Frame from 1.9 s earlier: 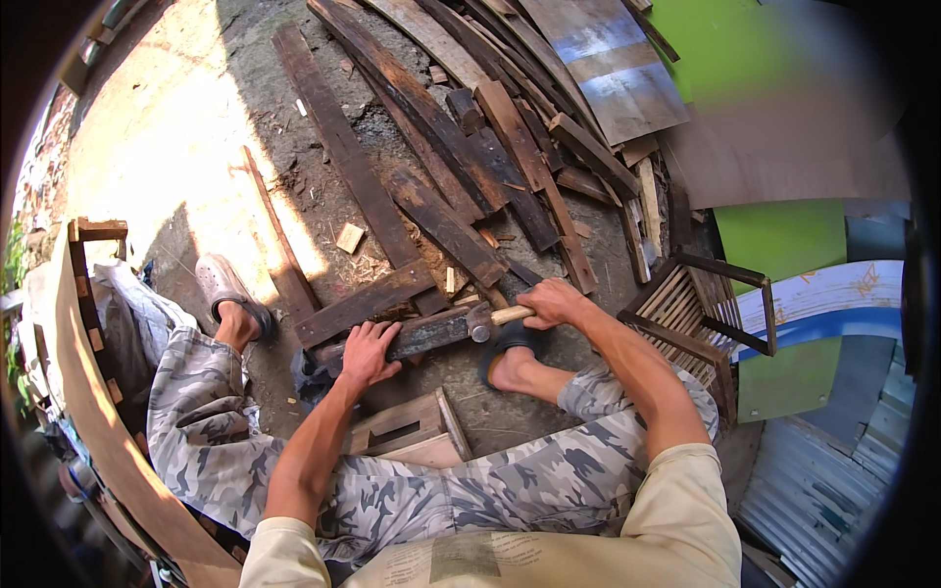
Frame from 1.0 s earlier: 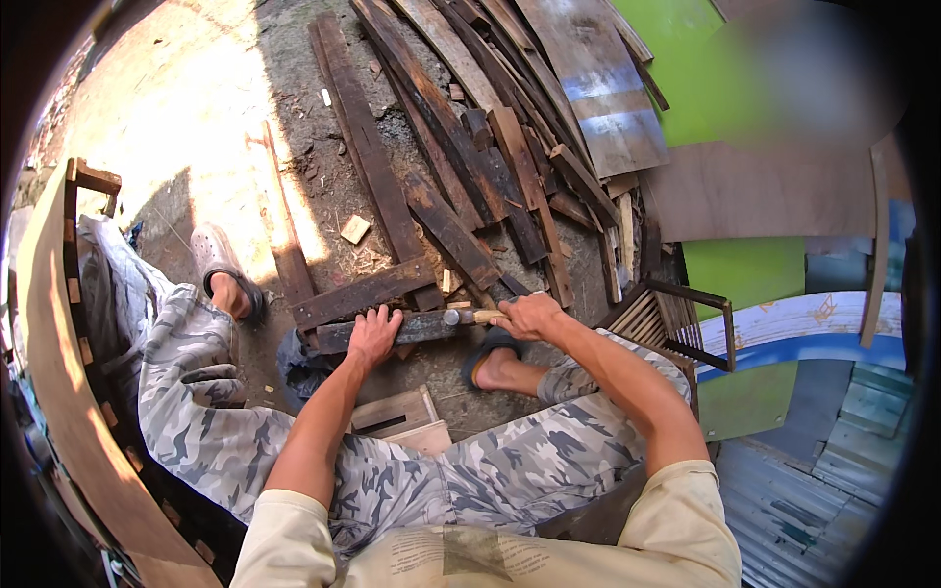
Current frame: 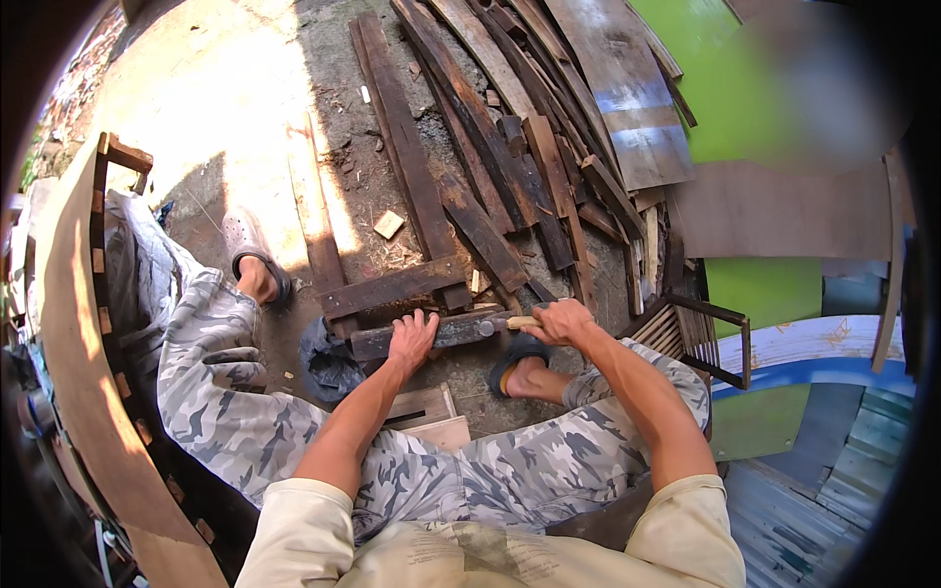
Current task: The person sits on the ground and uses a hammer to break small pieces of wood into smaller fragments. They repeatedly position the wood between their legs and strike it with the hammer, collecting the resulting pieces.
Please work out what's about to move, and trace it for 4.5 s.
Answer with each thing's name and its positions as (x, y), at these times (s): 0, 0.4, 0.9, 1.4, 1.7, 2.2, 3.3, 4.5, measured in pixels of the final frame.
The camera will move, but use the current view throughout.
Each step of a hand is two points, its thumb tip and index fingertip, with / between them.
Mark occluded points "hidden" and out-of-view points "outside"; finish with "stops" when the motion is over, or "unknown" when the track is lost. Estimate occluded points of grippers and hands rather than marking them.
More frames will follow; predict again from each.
claw hammer with wooden handle: (516, 323) (509, 327) (509, 337) (510, 335) (512, 338) (499, 349) (480, 306) (478, 333)
left hand: (422, 341)/(429, 316) (411, 342)/(418, 318) (419, 350)/(426, 328) (430, 362)/(426, 320) (423, 354)/(429, 323) (429, 356)/(434, 327) (495, 331)/(486, 292) (487, 346)/(488, 334)
right hand: (525, 330)/(544, 323) (519, 335)/(538, 326) (519, 344)/(538, 335) (518, 340)/(545, 333) (515, 344)/(540, 337) (508, 365)/(516, 363) (499, 266)/(511, 268) (600, 277)/(585, 260)

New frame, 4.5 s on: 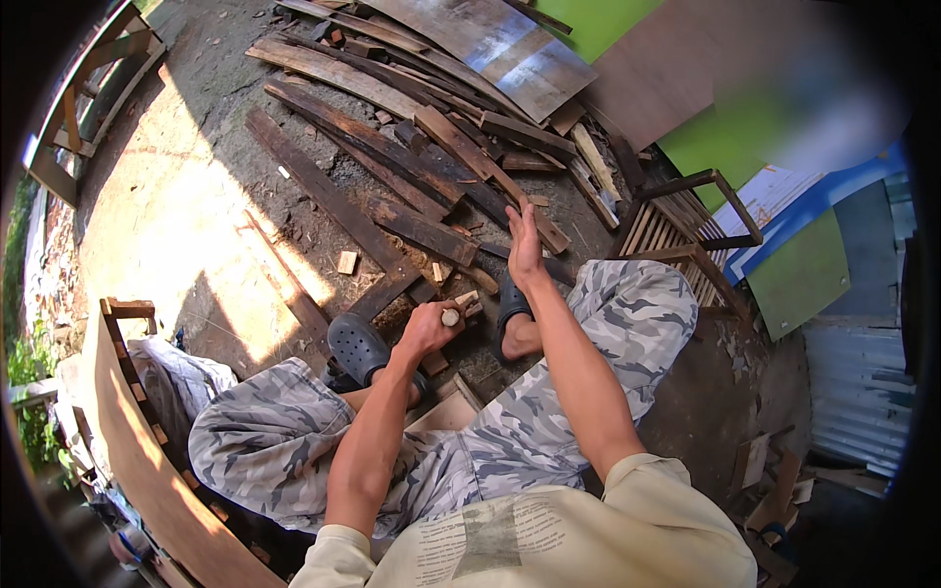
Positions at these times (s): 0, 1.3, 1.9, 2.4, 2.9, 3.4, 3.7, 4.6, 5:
claw hammer with wooden handle: (448, 318) (378, 321) (372, 357) (415, 310) (506, 308) (535, 306) (528, 298) (522, 302) (535, 303)
weathered narrow wood piece: (416, 341) (416, 341) (416, 341) (416, 341) (416, 341) (424, 354) (428, 360) (425, 378) (429, 375)
left hand: (461, 324)/(460, 314) (355, 319)/(358, 315) (361, 342)/(369, 343) (420, 303)/(413, 289) (473, 347)/(440, 283) (423, 380)/(401, 344) (424, 386)/(401, 353) (388, 384)/(369, 386) (420, 375)/(400, 353)
right hand: (521, 210)/(512, 204) (437, 245)/(428, 260) (489, 214)/(485, 214) (440, 279)/(433, 307) (479, 280)/(480, 292) (504, 290)/(514, 295) (495, 290)/(508, 287) (491, 297)/(511, 285) (504, 296)/(524, 283)

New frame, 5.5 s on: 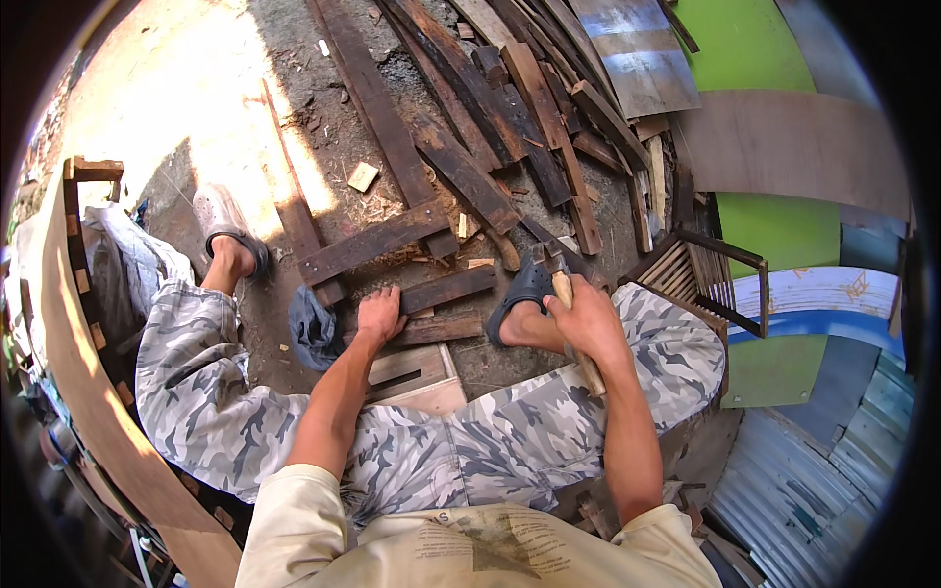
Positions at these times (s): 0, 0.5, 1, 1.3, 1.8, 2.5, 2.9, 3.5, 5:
claw hammer with wooden handle: (572, 316) (572, 312) (564, 294) (577, 279) (597, 284) (607, 279) (598, 299) (561, 323) (552, 353)
thick dark brown wood block: (434, 293) (438, 316) (431, 436) (502, 468) (466, 425) (434, 345) (448, 346) (400, 371) (346, 407)
left hand: (405, 317)/(393, 293) (410, 291)/(392, 310) (377, 314)/(408, 343) (388, 335)/(410, 360) (402, 340)/(394, 343) (318, 262)/(345, 265) (292, 307)/(331, 253) (290, 242)/(308, 243) (281, 286)/(289, 223)
right hand: (550, 299)/(571, 288) (548, 284)/(569, 276) (528, 270)/(547, 274) (569, 231)/(568, 237) (581, 243)/(583, 242) (606, 220)/(599, 230) (589, 222)/(581, 239) (523, 261)/(521, 292) (491, 330)/(485, 336)

